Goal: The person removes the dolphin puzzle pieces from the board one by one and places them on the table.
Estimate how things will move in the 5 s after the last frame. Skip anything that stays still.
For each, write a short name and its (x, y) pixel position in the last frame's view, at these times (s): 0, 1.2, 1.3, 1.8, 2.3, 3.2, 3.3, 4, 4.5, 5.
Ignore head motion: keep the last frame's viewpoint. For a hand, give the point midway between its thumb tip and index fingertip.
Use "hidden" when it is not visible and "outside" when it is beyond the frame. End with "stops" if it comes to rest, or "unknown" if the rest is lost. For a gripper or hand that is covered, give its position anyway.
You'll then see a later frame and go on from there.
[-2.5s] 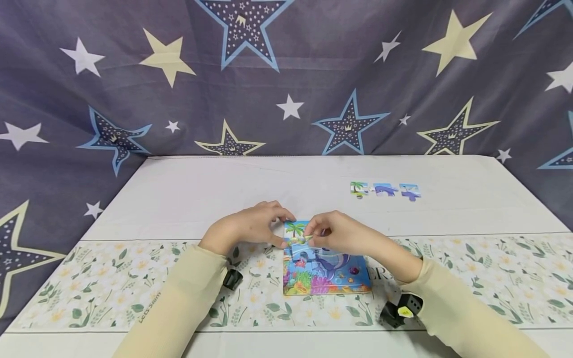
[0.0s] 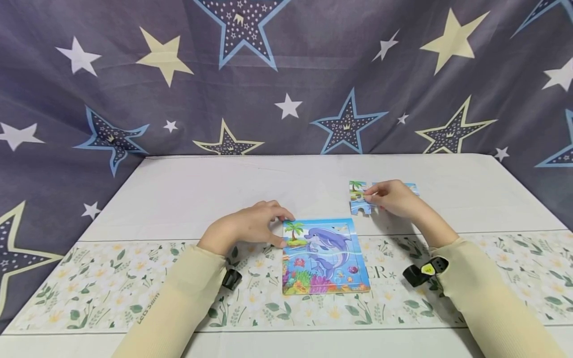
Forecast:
right hand: (358, 197) (359, 203) (359, 202) (349, 200) (329, 213) (314, 241) stops

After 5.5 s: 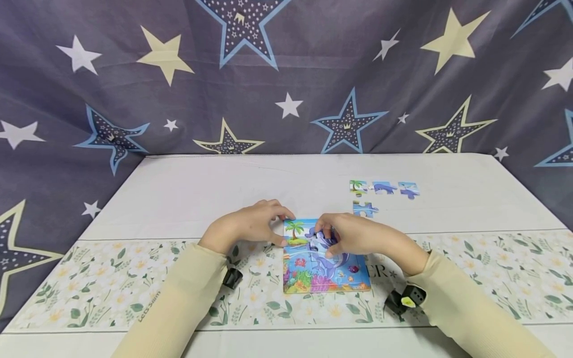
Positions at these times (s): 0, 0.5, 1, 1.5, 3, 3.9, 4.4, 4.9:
four-tab dolphin puzzle piece: (321, 250) (322, 249) (323, 248) (327, 245) (376, 200) (391, 208) stops
right hand: (315, 243) (316, 244) (314, 238) (317, 232) (371, 190) (385, 195) stops

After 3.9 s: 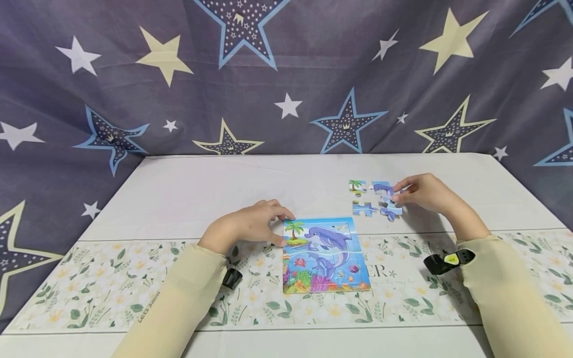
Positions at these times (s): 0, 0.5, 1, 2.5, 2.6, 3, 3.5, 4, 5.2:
right hand: (384, 195) (385, 197) (383, 197) (335, 227) (334, 230) (331, 240) (331, 250) stops

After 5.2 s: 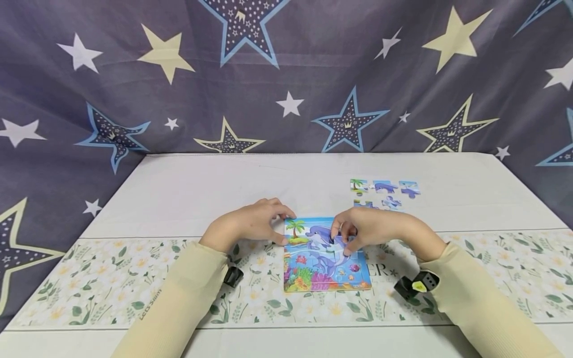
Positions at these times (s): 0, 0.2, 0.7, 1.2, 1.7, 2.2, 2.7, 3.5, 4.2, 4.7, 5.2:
blue water puzzle piece with dolphin edge: (347, 252) (346, 249) (352, 238) (371, 216) (389, 198) (405, 195) (417, 199) (419, 206) stops
right hand: (333, 247) (334, 246) (340, 236) (360, 214) (379, 195) (393, 191) (404, 194) (409, 202) (409, 201) (408, 199) (392, 194)

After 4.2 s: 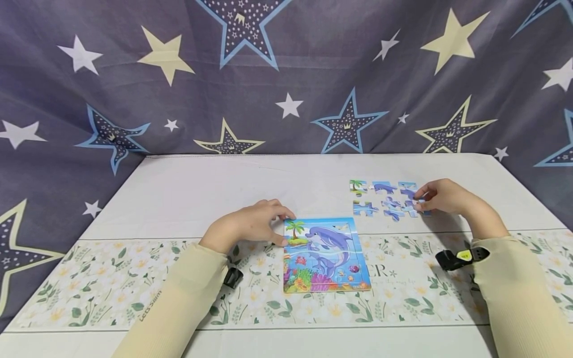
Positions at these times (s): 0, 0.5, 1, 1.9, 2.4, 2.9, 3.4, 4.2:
right hand: (408, 202) (407, 199) (391, 194) (356, 200) (337, 210) (320, 221) (305, 239) (297, 263)

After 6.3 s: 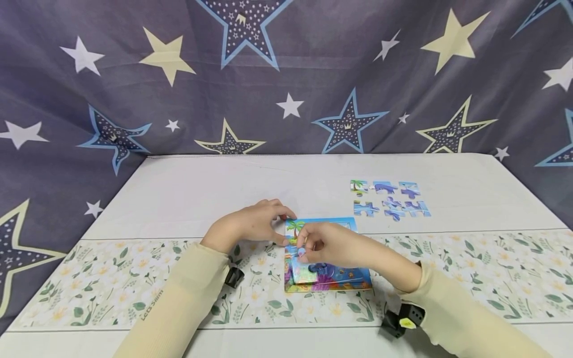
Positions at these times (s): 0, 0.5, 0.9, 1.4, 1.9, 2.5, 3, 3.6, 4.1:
corner puzzle piece with coral and pink fish: (304, 270) (315, 251) (334, 238) (349, 225) (361, 220) (372, 221) (372, 228) stops
right hand: (294, 256) (306, 238) (324, 226) (341, 213) (353, 208) (363, 211) (362, 217) (360, 222) (359, 223)

